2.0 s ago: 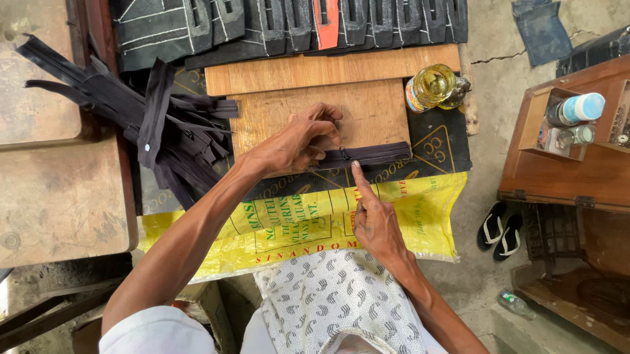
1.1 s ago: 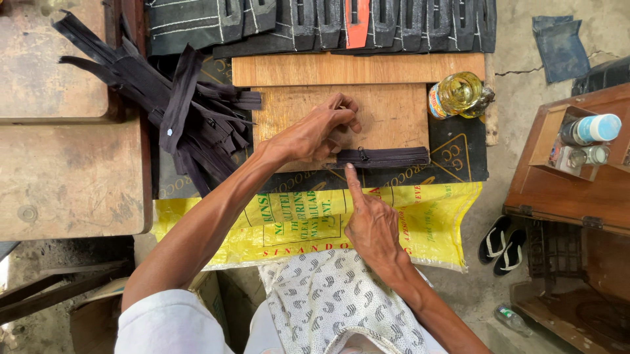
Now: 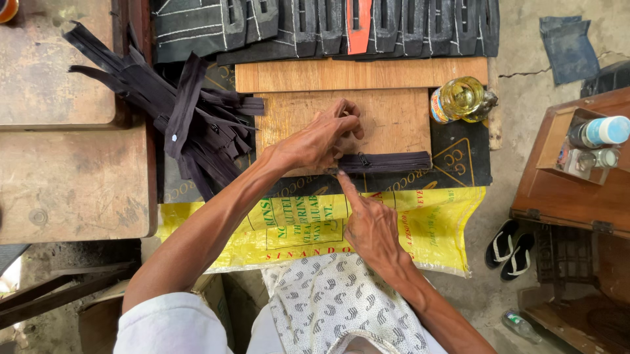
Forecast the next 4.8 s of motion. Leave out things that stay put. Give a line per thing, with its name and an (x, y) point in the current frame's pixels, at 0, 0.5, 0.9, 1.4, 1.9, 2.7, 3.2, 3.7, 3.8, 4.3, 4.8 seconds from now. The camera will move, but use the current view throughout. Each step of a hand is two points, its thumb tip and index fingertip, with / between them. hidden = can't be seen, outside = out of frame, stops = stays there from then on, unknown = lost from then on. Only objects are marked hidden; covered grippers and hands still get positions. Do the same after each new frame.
left hand: (332, 157)/(354, 138) (332, 158)/(352, 138) (330, 157)/(351, 143) (326, 158)/(346, 146) (321, 160)/(347, 144) (321, 160)/(346, 146) (322, 160)/(345, 149) (340, 156)/(345, 154) (338, 157)/(347, 155) (335, 157)/(340, 153) (332, 155)/(337, 153)
right hand: (355, 217)/(343, 167) (370, 222)/(373, 169) (460, 155)/(446, 134) (498, 108)/(474, 109) (437, 173)/(423, 154) (439, 182)/(426, 154) (435, 187)/(421, 161) (450, 172)/(434, 173) (491, 147)/(473, 137) (499, 104)/(473, 104) (413, 218)/(419, 165)

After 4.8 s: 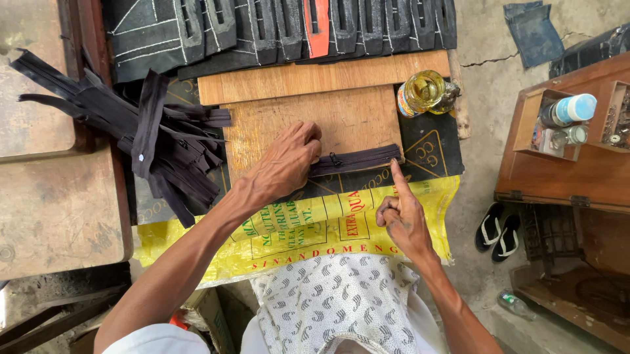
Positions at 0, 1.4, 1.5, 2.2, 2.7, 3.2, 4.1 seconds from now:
dark purple zipper: (354, 160) (347, 159) (350, 156) (338, 151) (357, 161) stops
left hand: (307, 160)/(311, 158) (315, 159)/(316, 150) (316, 161)/(316, 151) (289, 120)/(291, 99) (320, 173)/(315, 166) (318, 174)/(320, 164) (308, 172)/(350, 170)
right hand: (393, 216)/(395, 162) (369, 159)/(363, 115) (369, 163)/(358, 119) (361, 146)/(404, 96) (378, 160)/(413, 123) (389, 161)/(421, 126) (395, 163)/(421, 125)

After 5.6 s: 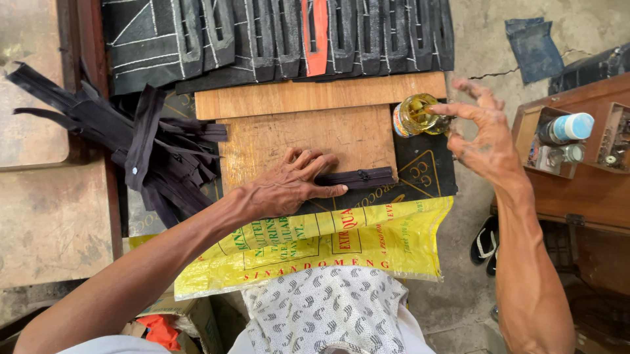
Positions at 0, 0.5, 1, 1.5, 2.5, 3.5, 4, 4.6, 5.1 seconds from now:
left hand: (312, 193)/(348, 192) (319, 194)/(350, 194) (304, 181)/(348, 162) (305, 192)/(332, 143) (297, 175)/(321, 130) (293, 173)/(319, 130) (292, 174)/(320, 135) (284, 174)/(313, 134) (282, 175)/(316, 136)
right hand: (456, 140)/(436, 111) (452, 148)/(429, 126) (374, 226)/(396, 183) (359, 232)/(388, 181) (328, 253)/(321, 193) (326, 250)/(312, 197) (323, 244)/(305, 195) (360, 229)/(346, 195) (401, 220)/(388, 177)

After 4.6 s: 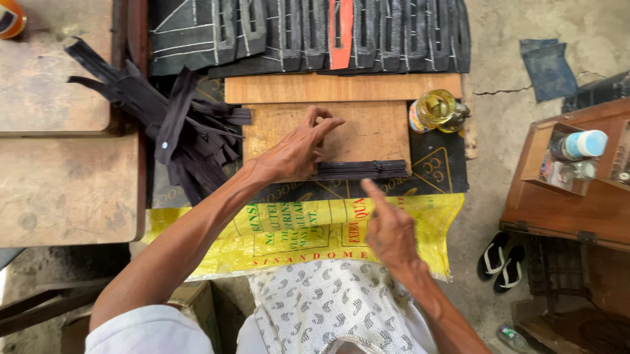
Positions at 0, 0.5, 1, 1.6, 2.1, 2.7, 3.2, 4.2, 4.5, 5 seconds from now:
right hand: (378, 215)/(368, 178) (417, 213)/(407, 168) (412, 218)/(408, 169) (472, 141)/(456, 127) (477, 126)/(458, 121) (371, 220)/(390, 173) (351, 232)/(358, 173) (391, 171)/(403, 133) (391, 174)/(402, 133) (399, 169)/(405, 132)

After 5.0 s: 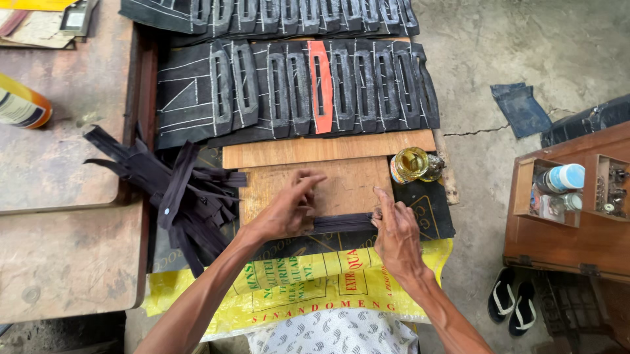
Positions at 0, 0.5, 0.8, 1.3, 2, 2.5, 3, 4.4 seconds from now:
dark purple zipper: (350, 222) (466, 20) (425, 69) (427, 85) (437, 60) (431, 84) stops
left hand: (303, 215)/(326, 181) (307, 193)/(314, 172) (305, 194)/(312, 173) (305, 197)/(314, 175) (305, 198)/(314, 175) (306, 197)/(314, 175) (305, 197)/(314, 176) (227, 192)/(248, 184)
right hand: (377, 220)/(376, 186) (483, 40)/(541, 1) (438, 84)/(478, 67) (439, 92)/(476, 75) (452, 66)/(488, 41) (440, 88)/(475, 71) (450, 84)/(471, 64) (268, 156)/(285, 109)

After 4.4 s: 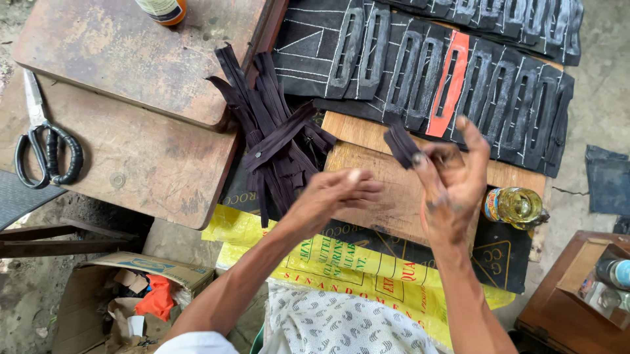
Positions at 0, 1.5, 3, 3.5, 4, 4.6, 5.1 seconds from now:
dark purple zipper: (402, 145) (459, 249) (442, 243) (439, 242) (450, 246) stops
left hand: (352, 173)/(369, 172) (471, 250)/(456, 252) (408, 232)/(404, 226) (406, 234)/(399, 223) (407, 239)/(415, 225) (400, 235)/(413, 237) (399, 234)/(422, 221)
right hand: (417, 160)/(460, 122) (506, 288)/(532, 275) (454, 255)/(497, 246) (442, 252)/(494, 245) (430, 267)/(436, 242) (479, 279)/(499, 257) (458, 279)/(463, 261)

